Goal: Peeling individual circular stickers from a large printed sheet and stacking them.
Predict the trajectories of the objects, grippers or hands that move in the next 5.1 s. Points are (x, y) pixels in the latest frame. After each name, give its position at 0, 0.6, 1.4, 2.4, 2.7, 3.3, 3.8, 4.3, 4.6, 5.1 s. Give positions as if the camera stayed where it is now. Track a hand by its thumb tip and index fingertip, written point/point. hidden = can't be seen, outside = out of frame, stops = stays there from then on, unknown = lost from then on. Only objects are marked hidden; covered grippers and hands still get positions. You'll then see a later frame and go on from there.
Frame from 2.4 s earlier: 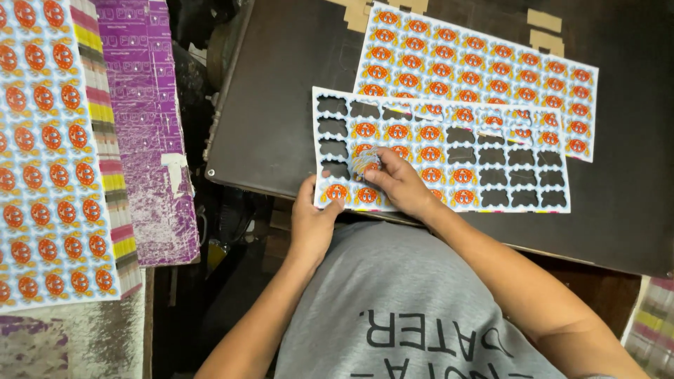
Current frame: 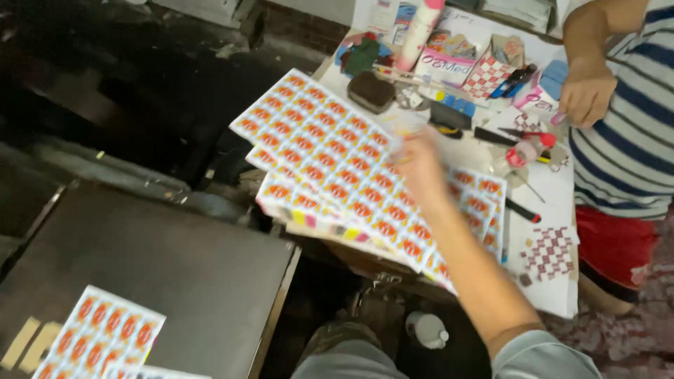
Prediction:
partly punched-out sticker sheet: (158, 375) outside outside outside outside outside outside outside outside outside
right hand: (404, 149)/(406, 142) (506, 61)/(506, 63) outside outside outside outside outside outside outside outside

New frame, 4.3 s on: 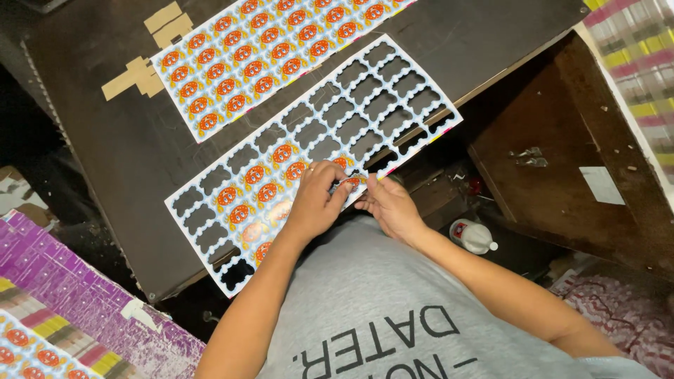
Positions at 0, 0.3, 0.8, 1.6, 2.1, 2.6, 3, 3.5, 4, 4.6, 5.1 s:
partly punched-out sticker sheet: (315, 160) (319, 159) (321, 163) (317, 163) (326, 161) (325, 168) (340, 165) (335, 157) stops
small stack of orange stickers: (352, 183) (352, 186) (326, 150) hidden hidden (318, 155) (304, 165) (316, 166) (323, 176) hidden hidden
left hand: (348, 187)/(343, 182) (347, 186)/(342, 182) (325, 152)/(325, 148) (330, 166)/(343, 147) (343, 179)/(349, 173) (323, 157)/(323, 155) (308, 165)/(304, 146) (314, 165)/(319, 151) (317, 176)/(325, 168) stops
right hand: (372, 179)/(360, 184) (360, 191)/(352, 188) (372, 197)/(364, 193) (359, 185)/(362, 183) (361, 185)/(365, 178) (366, 181)/(369, 178) (401, 177)/(389, 178) (356, 200)/(347, 185) (354, 200)/(345, 185) (355, 196)/(348, 181) (357, 200)/(352, 189)

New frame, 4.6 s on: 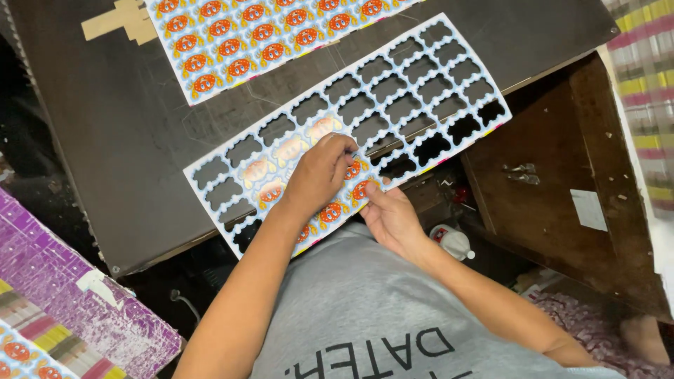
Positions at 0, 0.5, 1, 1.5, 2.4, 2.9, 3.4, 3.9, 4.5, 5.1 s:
left hand: (343, 157)/(351, 149) (344, 156)/(351, 149) (347, 167)/(363, 162) (354, 168)/(363, 157) (350, 167)/(361, 158) (350, 167)/(360, 157) (347, 168)/(360, 156) (349, 168)/(359, 153) (354, 185)/(369, 173) (361, 168)/(355, 170)
right hand: (370, 183)/(362, 169) (370, 188)/(365, 177) (372, 184)/(370, 180) (370, 187)/(371, 180) (381, 174)/(367, 169) (381, 172)/(368, 172) (364, 186)/(353, 173) (360, 187)/(349, 174) (367, 193)/(363, 178) (370, 186)/(369, 173)

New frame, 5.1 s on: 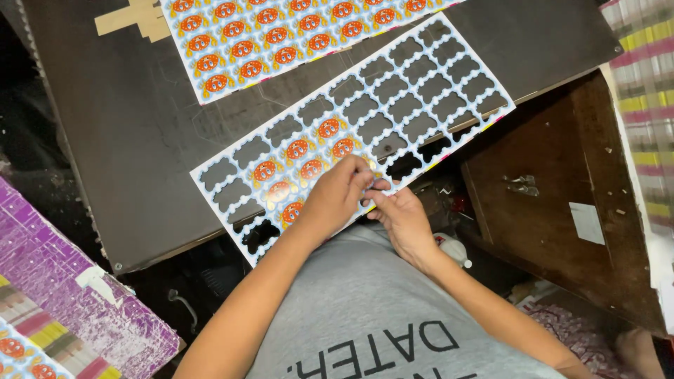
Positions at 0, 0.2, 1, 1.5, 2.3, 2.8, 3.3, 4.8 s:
partly punched-out sticker sheet: (357, 145) (361, 140) (374, 127) (373, 127) (378, 134) (378, 134) (377, 132) (373, 143)
small stack of orange stickers: (368, 179) (359, 165) (346, 153) (342, 150) (352, 157) (354, 153) (354, 153) hidden
left hand: (368, 178)/(362, 180) (353, 163)/(352, 161) (346, 155)/(356, 142) (341, 149)/(349, 137) (350, 161)/(358, 148) (350, 162)/(359, 148) (350, 162)/(360, 149) (353, 169)/(355, 159)
right hand: (375, 197)/(374, 184) (385, 189)/(381, 183) (372, 189)/(363, 181) (390, 186)/(382, 177) (394, 173)/(389, 172) (394, 170)/(392, 170) (394, 170)/(390, 172) (397, 207)/(387, 205)

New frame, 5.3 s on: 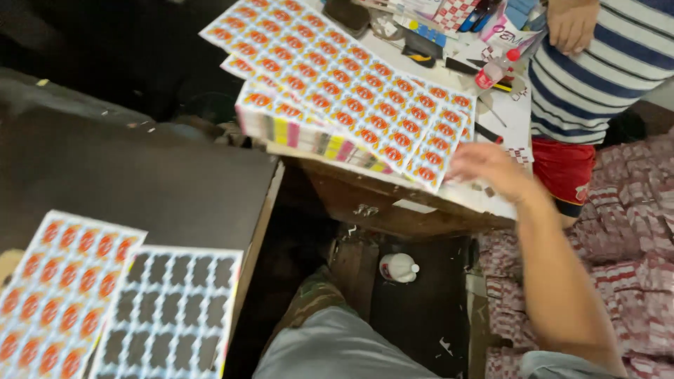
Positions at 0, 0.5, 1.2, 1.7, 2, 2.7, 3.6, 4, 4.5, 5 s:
partly punched-out sticker sheet: (163, 332) (120, 347) (118, 363) outside outside outside outside (160, 366) (176, 350) (160, 366)
black pen: hidden hidden hidden (169, 320) (171, 326) (175, 332) (178, 321) (302, 242) hidden hidden
left hand: (129, 363)/(125, 345) outside outside outside outside outside outside outside outside outside
right hand: (457, 164)/(450, 164) (333, 117)/(331, 115) (266, 236)/(266, 227) (165, 358)/(167, 354) (168, 365)/(172, 361) (170, 372)/(172, 366) (173, 364)/(176, 361) (264, 262)/(265, 259) (529, 164)/(527, 168) (404, 138)/(409, 139)

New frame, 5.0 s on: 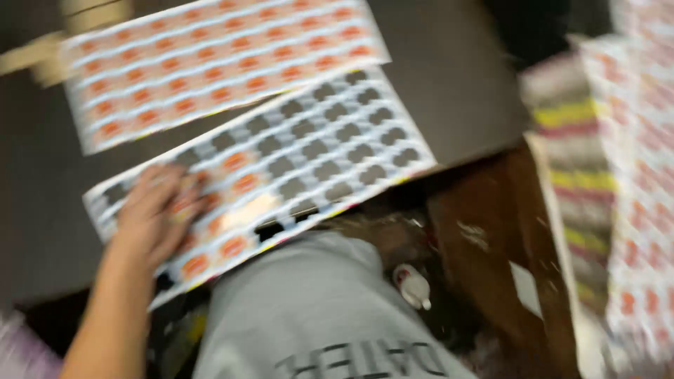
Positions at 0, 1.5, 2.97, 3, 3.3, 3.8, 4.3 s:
partly punched-out sticker sheet: (263, 181) (250, 163) (270, 175) (270, 174) (252, 180) (257, 177) (246, 176)
small stack of orange stickers: hidden hidden (205, 209) (203, 206) (202, 212) (199, 222) (197, 232)
left hand: (167, 187)/(164, 192) (221, 191)/(221, 186) (210, 206)/(215, 194) (206, 205)/(210, 192) (211, 217)/(210, 214) (211, 221)/(211, 217) (207, 241)/(202, 225)
right hand: (565, 190)/(566, 194) (247, 224)/(241, 208) (276, 233)/(269, 235) (277, 235)/(269, 236) (224, 254)/(218, 241) (231, 251)/(233, 233) (221, 252)/(225, 235)

